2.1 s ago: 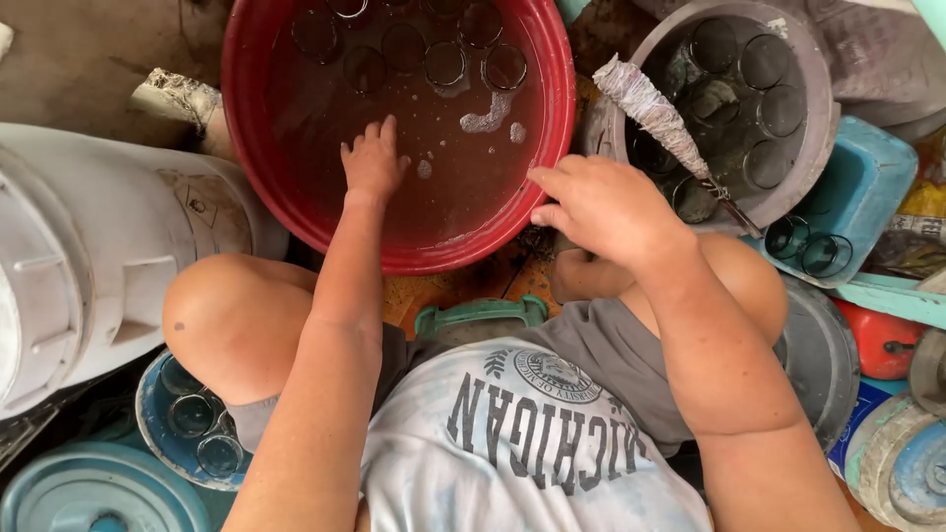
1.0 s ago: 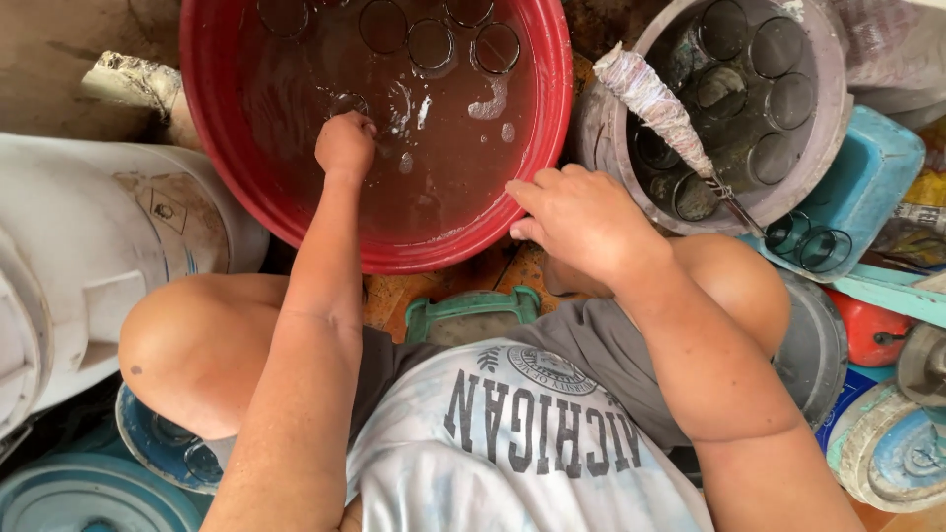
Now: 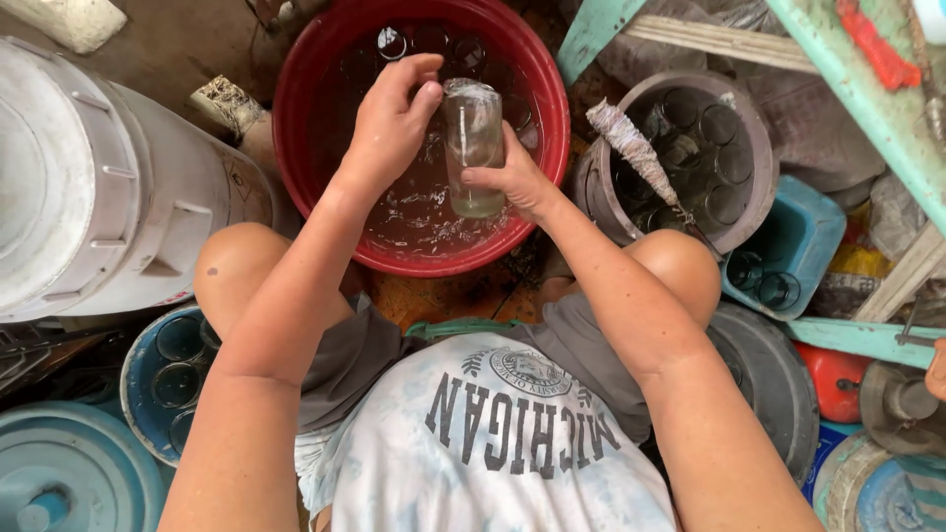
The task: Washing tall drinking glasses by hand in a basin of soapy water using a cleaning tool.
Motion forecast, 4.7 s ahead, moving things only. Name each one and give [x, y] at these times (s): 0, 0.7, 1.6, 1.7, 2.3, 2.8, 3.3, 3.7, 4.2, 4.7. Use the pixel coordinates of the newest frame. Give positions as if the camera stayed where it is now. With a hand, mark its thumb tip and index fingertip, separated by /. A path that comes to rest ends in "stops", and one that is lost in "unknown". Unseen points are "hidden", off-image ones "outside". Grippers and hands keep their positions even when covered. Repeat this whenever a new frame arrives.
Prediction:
tall clear drinking glass: [475, 151] [446, 152] [427, 137] [426, 132] [429, 114] [443, 123] [449, 132] [449, 135] [456, 142] [458, 140]
small scraper blade: hidden hidden hidden hidden [529, 110] hidden hidden hidden [499, 107] [503, 107]
left hand: [435, 91]/[440, 64] [449, 120]/[448, 126] [402, 118]/[440, 118] [399, 111]/[438, 116] [399, 93]/[437, 100] [412, 98]/[447, 101] [418, 108]/[463, 114] [416, 111]/[453, 111] [434, 125]/[449, 115] [433, 123]/[456, 113]
right hand: [461, 176]/[474, 121] [450, 148]/[452, 131] [851, 14]/outside [844, 22]/[847, 11] [529, 121]/[531, 98] [506, 137]/[492, 106] [493, 156]/[479, 130] [509, 137]/[493, 106] [517, 130]/[497, 101] [520, 129]/[504, 100]

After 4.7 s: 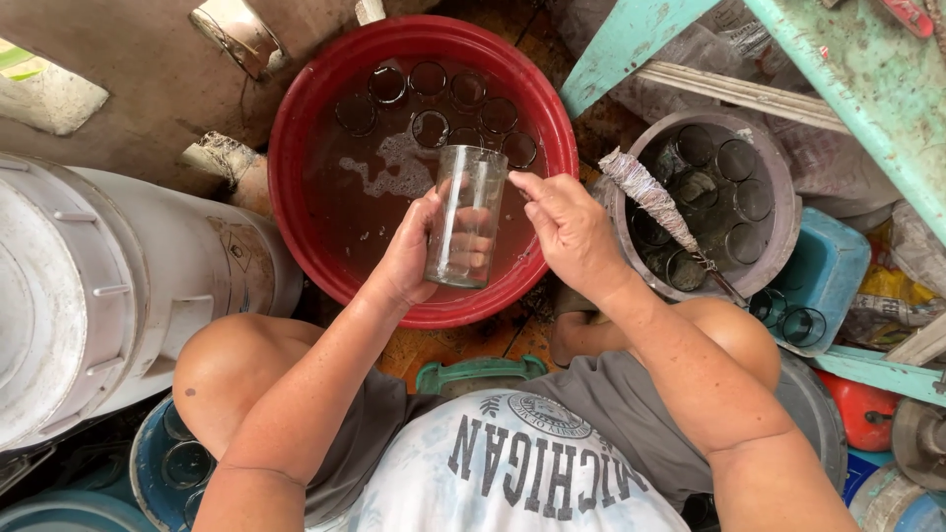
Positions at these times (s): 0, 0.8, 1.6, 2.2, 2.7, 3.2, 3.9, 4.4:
small scraper blade: [513, 183] [490, 221] [497, 213] [502, 206] [506, 200] hidden hidden hidden
left hand: [439, 198]/[460, 178] [443, 200]/[455, 174] [450, 200]/[466, 181] [444, 193]/[470, 179] [444, 192]/[475, 179] [427, 185]/[479, 185] [428, 187]/[477, 178] [448, 197]/[471, 174]
right hand: [532, 205]/[514, 177] [510, 232]/[487, 210] [521, 220]/[498, 196] [523, 221]/[500, 198] [529, 219]/[508, 195] [531, 215]/[508, 192] [524, 223]/[502, 200] [527, 206]/[507, 180]

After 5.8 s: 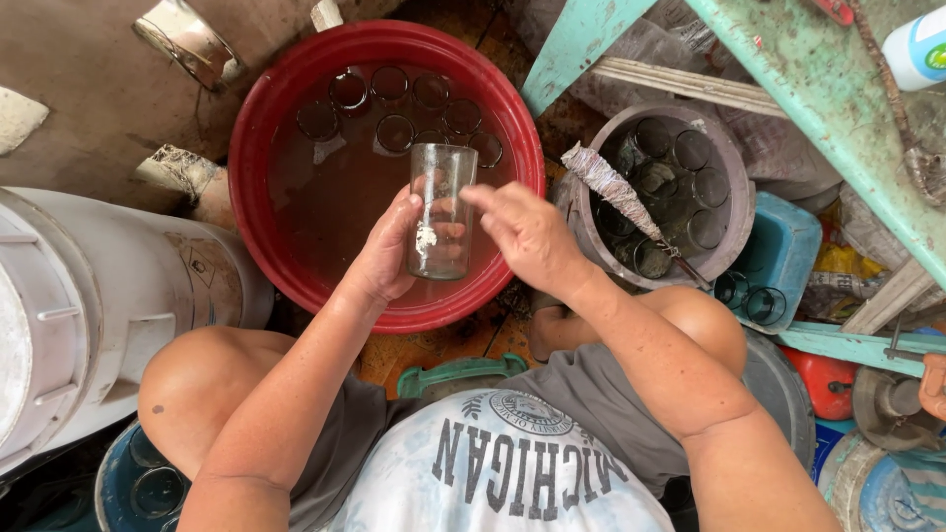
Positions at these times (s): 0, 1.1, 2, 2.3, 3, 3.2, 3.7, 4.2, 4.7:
small scraper blade: hidden hidden hidden hidden [491, 179] [486, 186] [472, 203] [481, 191] [490, 180]
right hand: [486, 216]/[464, 193] [495, 206]/[477, 180] [498, 210]/[479, 182] [496, 213]/[476, 186] [505, 196]/[489, 171] [487, 224]/[463, 200] [489, 218]/[472, 197] [493, 220]/[465, 197] [505, 200]/[487, 174]

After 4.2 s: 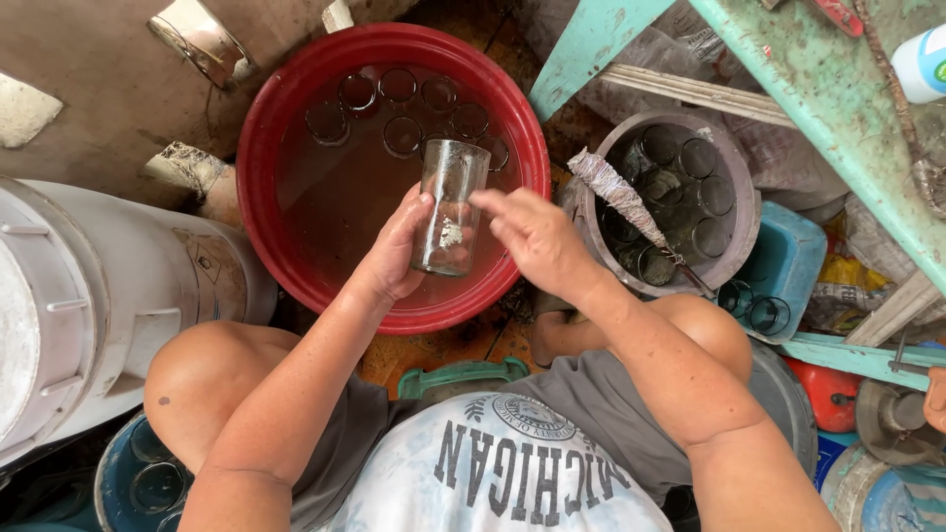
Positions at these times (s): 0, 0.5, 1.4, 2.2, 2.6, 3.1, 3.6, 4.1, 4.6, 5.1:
tall clear drinking glass: [451, 207] [453, 208] [454, 205] [453, 204] [455, 204] [455, 204] [455, 204] [451, 200] [447, 196] [436, 186]
small scraper blade: [488, 192] [497, 181] [481, 199] hidden hidden hidden hidden hidden [495, 175] hidden
left hand: [430, 198]/[442, 177] [437, 197]/[445, 173] [434, 201]/[448, 177] [440, 203]/[441, 172] [440, 202]/[443, 172] [444, 205]/[440, 172] [449, 207]/[437, 168] [439, 200]/[441, 172] [426, 194]/[441, 172] [413, 184]/[434, 170]
right hand: [499, 221]/[472, 198] [511, 202]/[495, 176] [500, 214]/[477, 190] [501, 219]/[476, 196] [513, 199]/[497, 173] [500, 213]/[477, 188] [500, 218]/[472, 197] [498, 221]/[466, 202] [513, 197]/[495, 173] [490, 235]/[459, 218]

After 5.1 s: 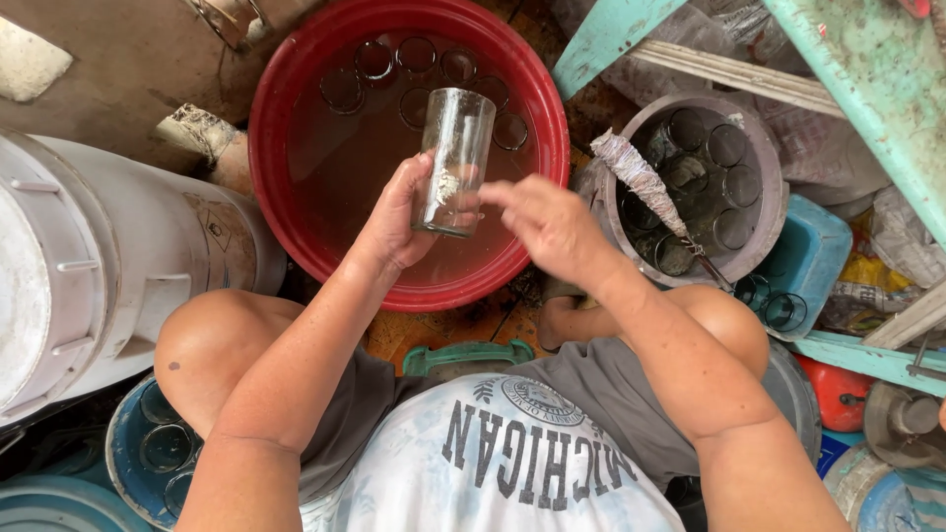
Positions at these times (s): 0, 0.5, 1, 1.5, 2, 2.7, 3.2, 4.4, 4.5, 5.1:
right hand: [508, 216]/[478, 197] [497, 227]/[465, 214] [503, 219]/[476, 203] [514, 200]/[488, 181] [516, 197]/[492, 178] [501, 226]/[470, 212] [516, 201]/[484, 186] [499, 220]/[470, 210] [505, 205]/[476, 193] [516, 187]/[487, 170]

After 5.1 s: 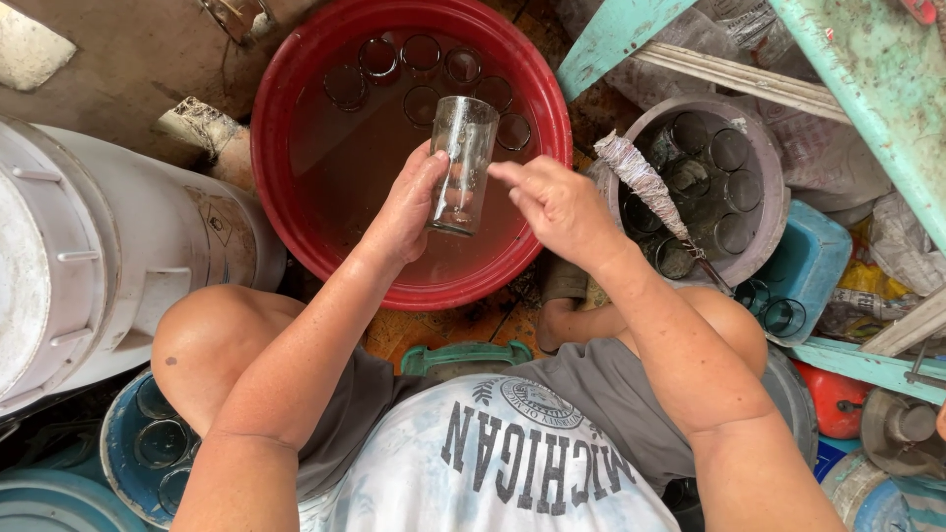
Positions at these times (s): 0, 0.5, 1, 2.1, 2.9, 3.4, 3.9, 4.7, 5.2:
small scraper blade: hidden hidden hidden hidden [526, 142] [490, 184] [519, 146] [519, 147] [489, 183]
left hand: [447, 153]/[450, 140] [445, 151]/[447, 139] [439, 156]/[450, 141] [449, 164]/[462, 146] [454, 168]/[462, 146] [453, 165]/[459, 143] [457, 166]/[457, 141] [467, 183]/[465, 153] [458, 180]/[465, 152]
right hand: [519, 188]/[491, 170] [504, 218]/[473, 208] [509, 211]/[478, 201] [521, 181]/[501, 156] [542, 162]/[528, 134] [517, 197]/[490, 178] [535, 166]/[518, 139] [534, 168]/[518, 141] [509, 200]/[486, 175]

